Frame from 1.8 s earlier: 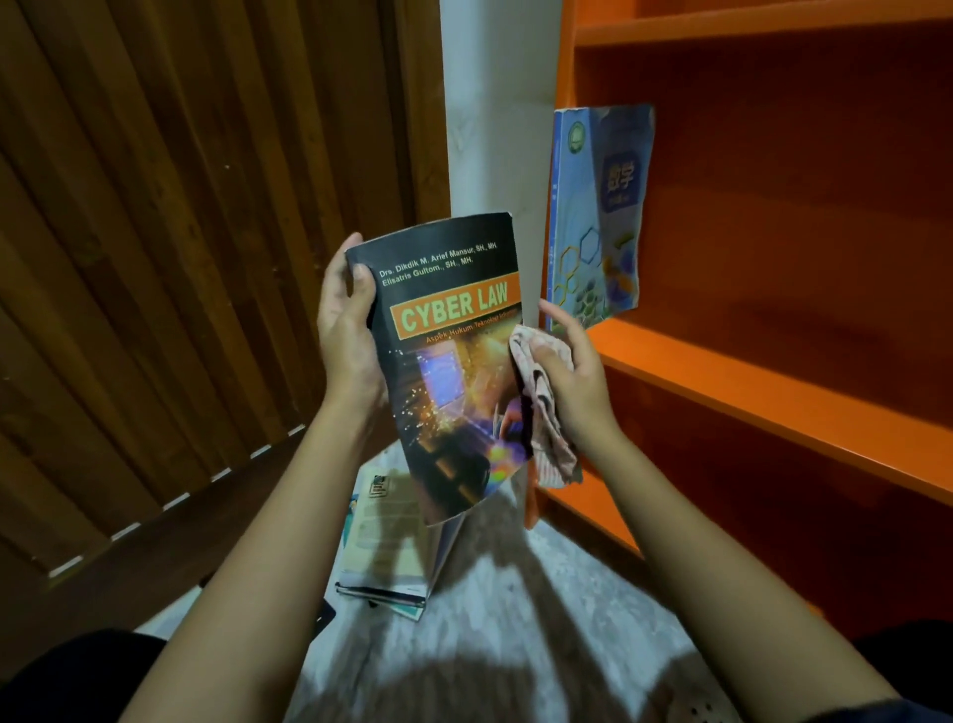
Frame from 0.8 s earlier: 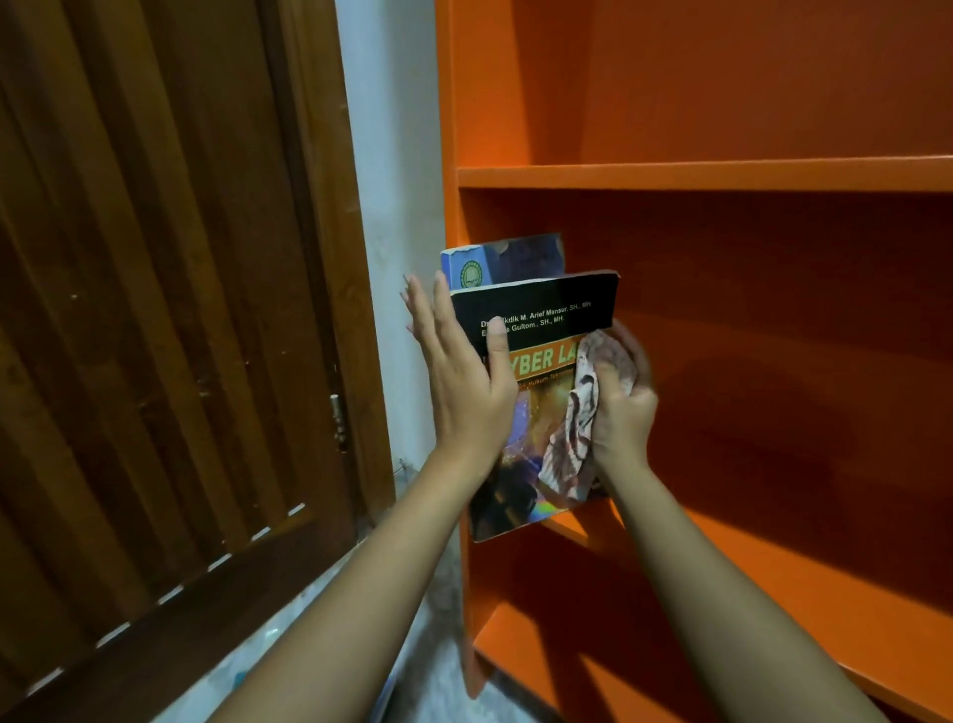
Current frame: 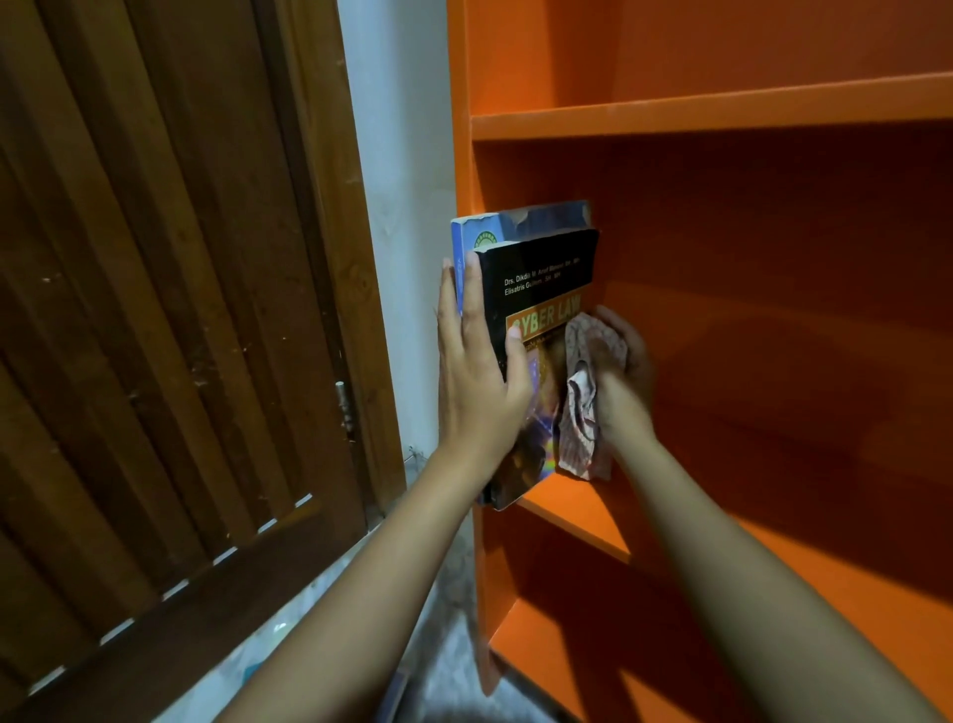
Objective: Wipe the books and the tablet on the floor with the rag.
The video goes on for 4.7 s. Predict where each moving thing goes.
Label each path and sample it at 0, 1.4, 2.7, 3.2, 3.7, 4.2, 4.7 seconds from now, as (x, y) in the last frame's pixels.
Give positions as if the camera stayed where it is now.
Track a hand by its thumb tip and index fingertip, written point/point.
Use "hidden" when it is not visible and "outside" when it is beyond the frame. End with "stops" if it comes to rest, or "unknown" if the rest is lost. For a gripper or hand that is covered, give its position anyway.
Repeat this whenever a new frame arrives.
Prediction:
pink and white patterned rag: (585, 395) outside outside outside (322, 549) (252, 532) (198, 652)
pale green Kompilasi Hukum Telematika book: outside outside (305, 702) (303, 686) (254, 566) (145, 584) (176, 547)
left hand: (513, 322)/(468, 249) (294, 673)/(290, 650) (273, 697)/(253, 681) (267, 676)/(261, 644) (219, 575)/(197, 517) (111, 584)/(75, 497) (140, 581)/(97, 514)
right hand: (588, 335)/(594, 314) (369, 685)/(370, 683) outside/(340, 713) outside/(339, 702) (311, 493)/(328, 464) (267, 442)/(262, 420) (221, 612)/(192, 573)

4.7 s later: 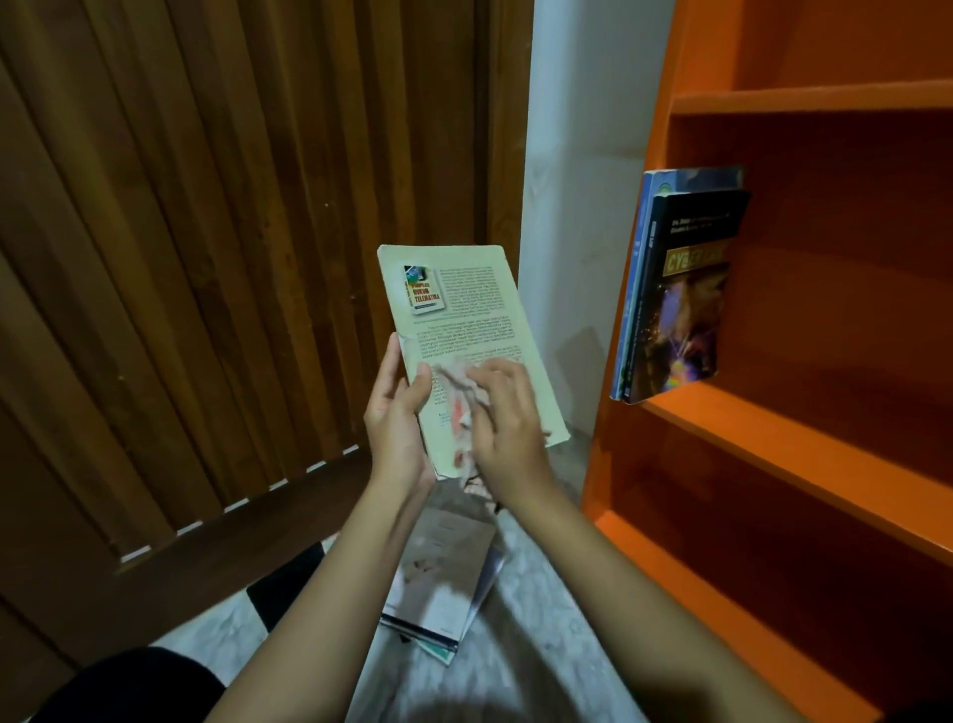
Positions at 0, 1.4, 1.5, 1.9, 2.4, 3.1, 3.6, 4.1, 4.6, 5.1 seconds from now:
pink and white patterned rag: (466, 417) (551, 483) (541, 492) (508, 445) (473, 330) (530, 411) (566, 458) (770, 369) (750, 347) (740, 339)
pale green Kompilasi Hukum Telematika book: (469, 350) (496, 406) (494, 418) (474, 377) (518, 402) (482, 388) (486, 382) (682, 327) (711, 315) (690, 315)
left hand: (435, 374)/(409, 336) (546, 348)/(484, 301) (549, 350)/(456, 299) (447, 340)/(408, 312) (455, 315)/(431, 279) (431, 315)/(412, 291) (427, 303)/(413, 276) (632, 234)/(622, 191) (710, 262)/(684, 209) (701, 264)/(672, 213)
right hand: (480, 398)/(465, 374) (523, 457)/(543, 402) (513, 469)/(533, 409) (487, 435)/(505, 375) (470, 277)/(472, 270) (544, 353)/(542, 353) (566, 391)/(563, 391) (751, 281)/(756, 261) (767, 272)/(775, 264) (743, 284)/(755, 259)

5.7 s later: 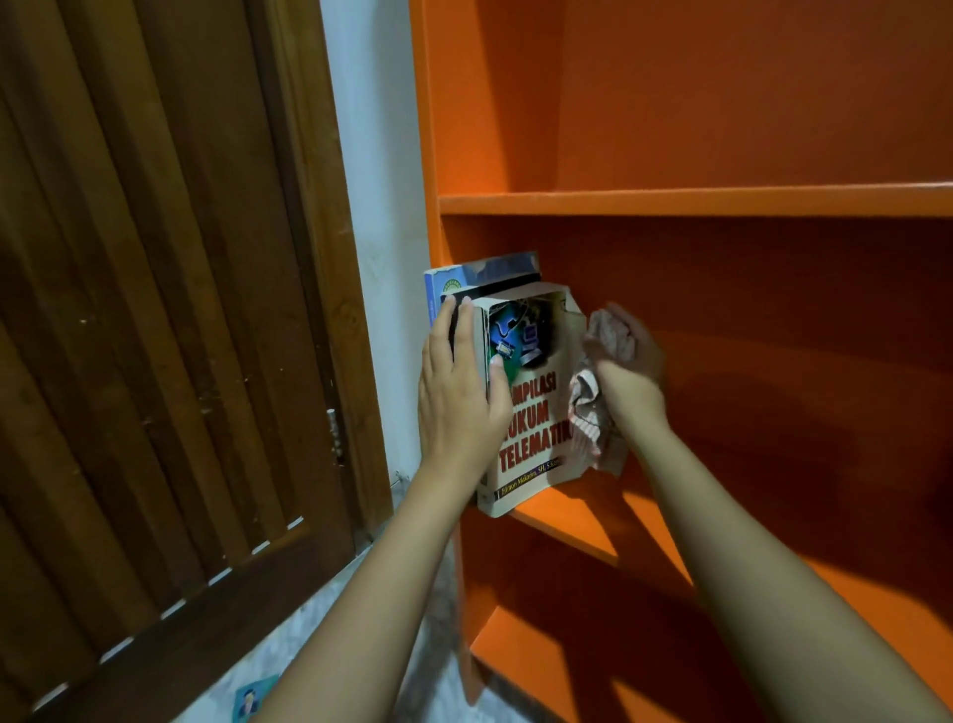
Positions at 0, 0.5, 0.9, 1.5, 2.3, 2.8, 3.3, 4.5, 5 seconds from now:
pink and white patterned rag: (593, 400) (411, 571) outside outside outside outside (339, 665) (232, 537) (293, 582)
pale green Kompilasi Hukum Telematika book: (532, 400) (508, 404) stops
white Allah book with veiled face: outside outside outside (275, 697) (263, 692) (246, 680) (125, 602) outside outside
left hand: (495, 354)/(461, 295) (353, 510)/(351, 481) (281, 693)/(266, 693) outside outside outside/(231, 705) (192, 609)/(196, 577) (187, 536)/(177, 489) (167, 520)/(145, 489)
right hand: (584, 336)/(605, 306) (383, 522)/(385, 485) (345, 710)/(351, 704) outside outside outside (313, 629)/(320, 580) (226, 471)/(222, 446) (299, 513)/(297, 494)

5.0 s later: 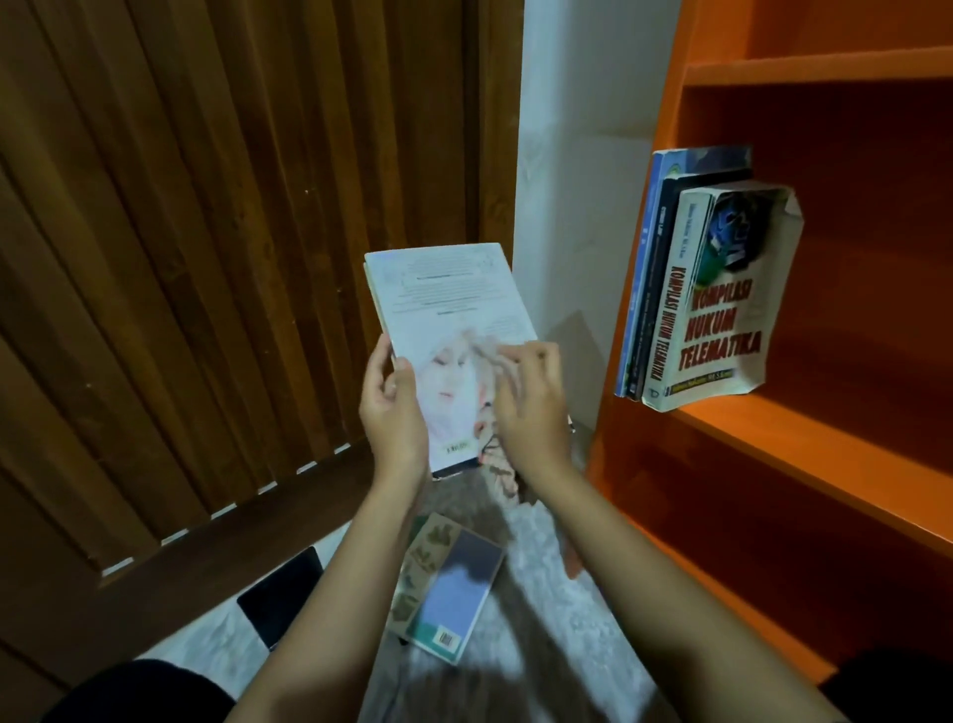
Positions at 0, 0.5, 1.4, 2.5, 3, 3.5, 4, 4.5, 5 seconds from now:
pink and white patterned rag: (494, 425) (461, 434) (556, 449) (530, 432) (548, 376) (492, 449) (535, 470) (751, 373) (802, 321)
white Allah book with veiled face: (451, 350) (426, 339) (458, 352) (463, 415) (492, 412) (440, 398) (423, 389) (674, 356) (760, 294)
left hand: (405, 356)/(394, 327) (369, 357)/(351, 336) (407, 357)/(386, 327) (394, 345)/(372, 323) (421, 338)/(392, 306) (363, 347)/(339, 324) (335, 338)/(311, 315) (593, 272)/(568, 222) (738, 255)/(706, 198)
right hand: (503, 370)/(500, 355) (476, 414)/(468, 387) (516, 410)/(530, 358) (522, 368)/(527, 356) (563, 293)/(570, 292) (498, 399)/(502, 381) (546, 418)/(548, 403) (764, 258)/(767, 252) (819, 239)/(824, 243)

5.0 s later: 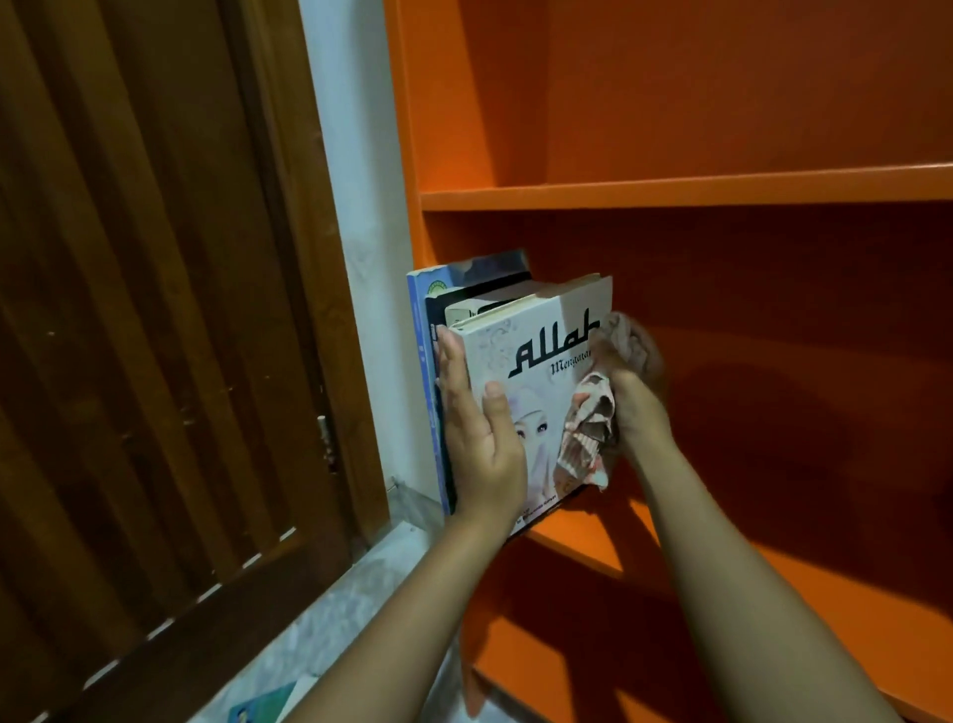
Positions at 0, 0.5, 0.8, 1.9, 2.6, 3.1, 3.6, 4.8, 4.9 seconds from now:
pink and white patterned rag: (590, 417) (588, 405) (592, 429) (467, 482) outside outside outside (358, 557) (365, 525)
lavender and cream Kolam Hias book: (302, 695) (302, 695) (302, 695) (302, 695) (302, 695) outside outside (207, 515) (173, 535)
left hand: (493, 375)/(446, 323) (523, 372)/(463, 322) (524, 377)/(467, 322) (364, 447)/(356, 409) outside outside outside (118, 511)/(67, 447) (129, 513)/(71, 451)
right hand: (584, 337)/(590, 340) (583, 348)/(593, 328) (588, 364)/(606, 344) (417, 416)/(423, 387) outside outside outside (355, 472)/(367, 450) (364, 440)/(389, 426)

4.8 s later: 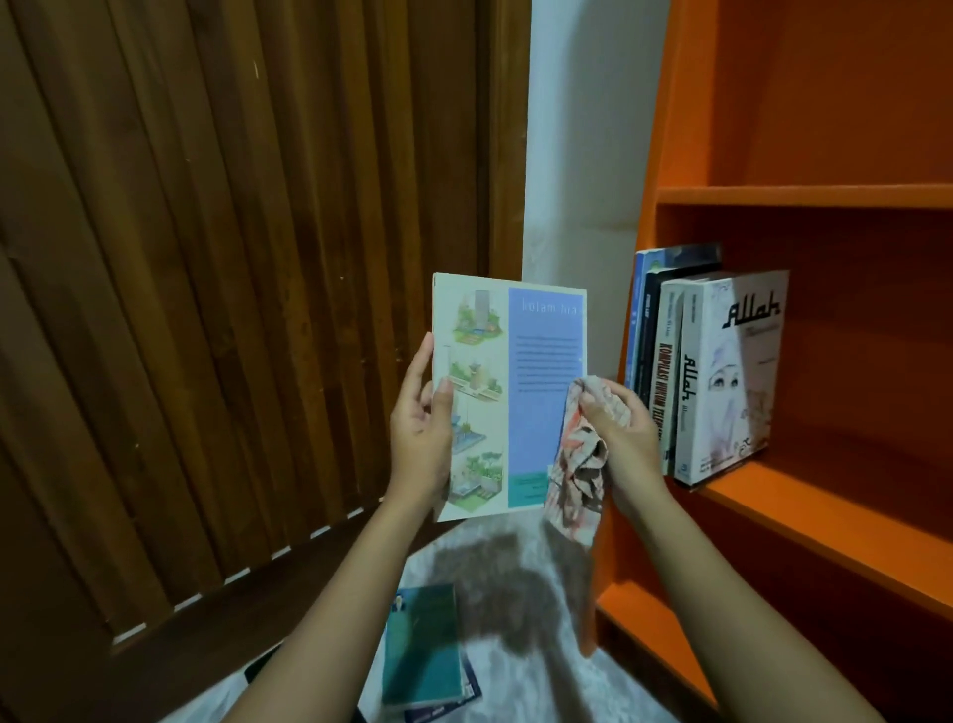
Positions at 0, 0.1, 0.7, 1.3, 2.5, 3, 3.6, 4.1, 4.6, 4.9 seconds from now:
pink and white patterned rag: (578, 459) (585, 437) (577, 362) (593, 421) (532, 502) (545, 510) (562, 518) (535, 527) (517, 530) (499, 499)
lavender and cream Kolam Hias book: (509, 397) (512, 396) (531, 393) (529, 410) (485, 415) (485, 426) (486, 439) (485, 449) (480, 429) (473, 380)
left hand: (452, 386)/(433, 339) (461, 387)/(444, 340) (486, 389)/(473, 335) (487, 402)/(468, 353) (446, 403)/(424, 369) unknown
right hand: (581, 397)/(592, 383) (594, 373)/(610, 367) (598, 306)/(602, 298) (618, 367)/(616, 362) (554, 453)/(551, 444) unknown

